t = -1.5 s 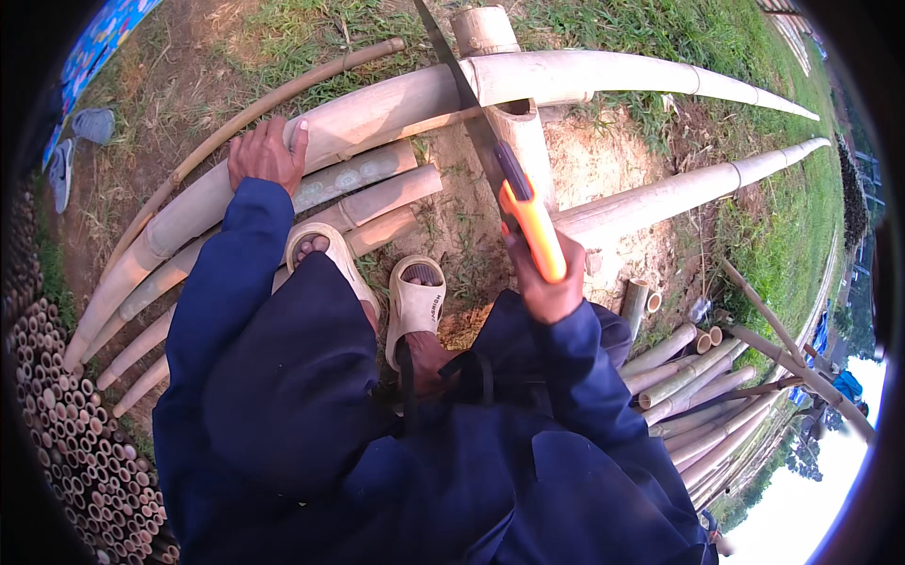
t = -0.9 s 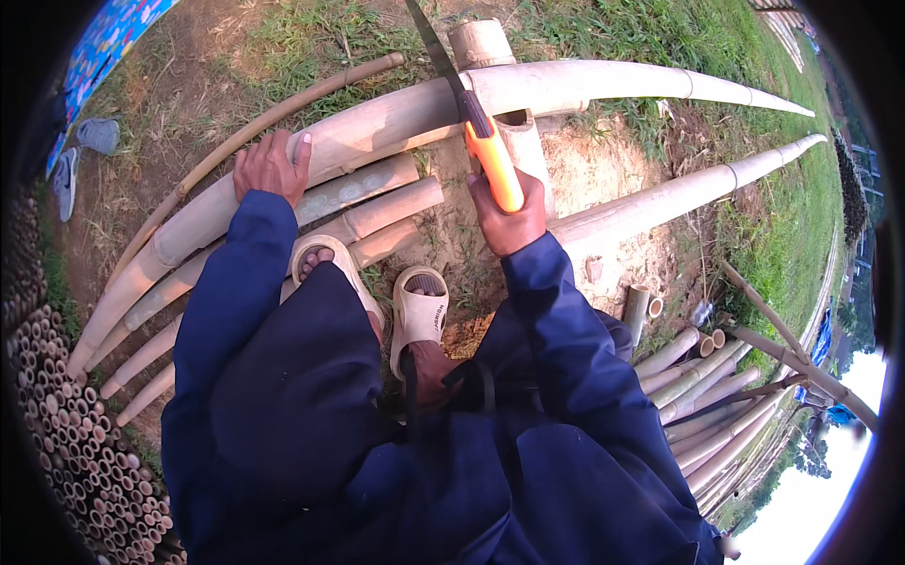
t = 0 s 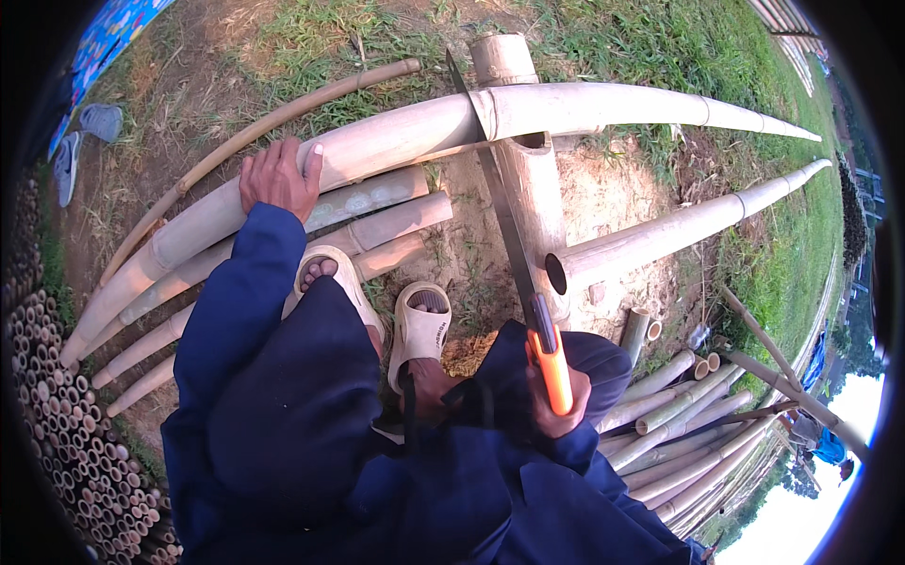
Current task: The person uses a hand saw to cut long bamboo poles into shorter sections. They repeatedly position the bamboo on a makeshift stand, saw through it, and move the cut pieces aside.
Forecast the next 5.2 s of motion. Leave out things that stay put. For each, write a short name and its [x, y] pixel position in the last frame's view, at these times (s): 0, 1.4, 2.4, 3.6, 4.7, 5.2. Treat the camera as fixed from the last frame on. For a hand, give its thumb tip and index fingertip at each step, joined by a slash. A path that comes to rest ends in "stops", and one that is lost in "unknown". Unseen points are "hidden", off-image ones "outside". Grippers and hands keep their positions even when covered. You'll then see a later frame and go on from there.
hand saw with orange handle: [526, 275] [476, 124] [525, 301] [521, 291] [516, 277] [519, 291]
thick pale bamboo section: [262, 188] [219, 215] [246, 197] [265, 183] stops
left hand: [316, 151]/[294, 145] [287, 210]/[264, 140] [287, 204]/[281, 149] stops
right hand: [528, 358]/[532, 335] [499, 196]/[505, 190] [525, 388]/[527, 369] [517, 359]/[518, 350] [517, 355]/[519, 348] [522, 368]/[522, 357]

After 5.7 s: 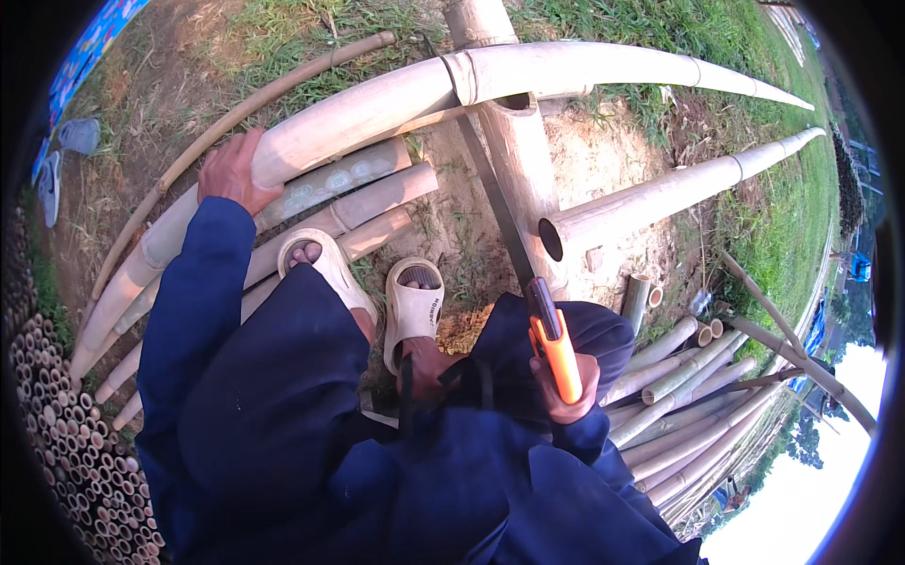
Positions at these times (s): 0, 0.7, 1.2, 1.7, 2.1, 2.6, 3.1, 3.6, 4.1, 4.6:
hand saw with orange handle: [523, 266] [474, 102] [471, 118] [562, 240] [739, 295] [695, 324] [648, 303] [606, 285] [606, 287] [633, 332]
thick pale bamboo section: [243, 169] [245, 161] [244, 165] [225, 182] [230, 221] [209, 223] [198, 219] stops
left hand: [274, 185]/[262, 129] [275, 180]/[266, 124] [267, 183]/[261, 127] [256, 191]/[250, 140] [284, 224]/[277, 169] [252, 239]/[222, 203] [256, 328]/[237, 313] [231, 317]/[216, 303] [191, 243]/[176, 221] [229, 288]/[230, 272]
right hand: [530, 335]/[528, 327] [481, 198]/[489, 210] [479, 215]/[489, 226] [560, 375]/[570, 365] [680, 389]/[681, 376] [666, 357]/[667, 356] [586, 321]/[600, 314] [557, 312]/[569, 303] [543, 319]/[562, 305] [595, 285]/[594, 258]

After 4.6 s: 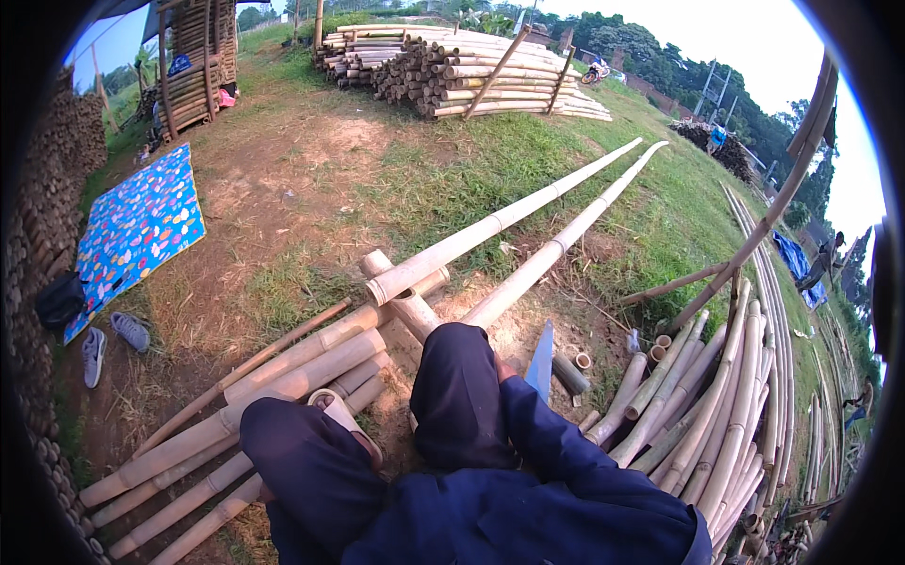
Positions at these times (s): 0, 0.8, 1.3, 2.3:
thick pale bamboo section: [243, 414] [240, 420] [224, 436] [243, 489]
left hand: [262, 457]/[262, 450] [202, 458]/[213, 466] [199, 434]/[217, 459] [206, 513]/[218, 538]
right hand: [484, 354]/[483, 349] [387, 333]/[408, 325] [392, 328]/[404, 336] [379, 360]/[392, 358]

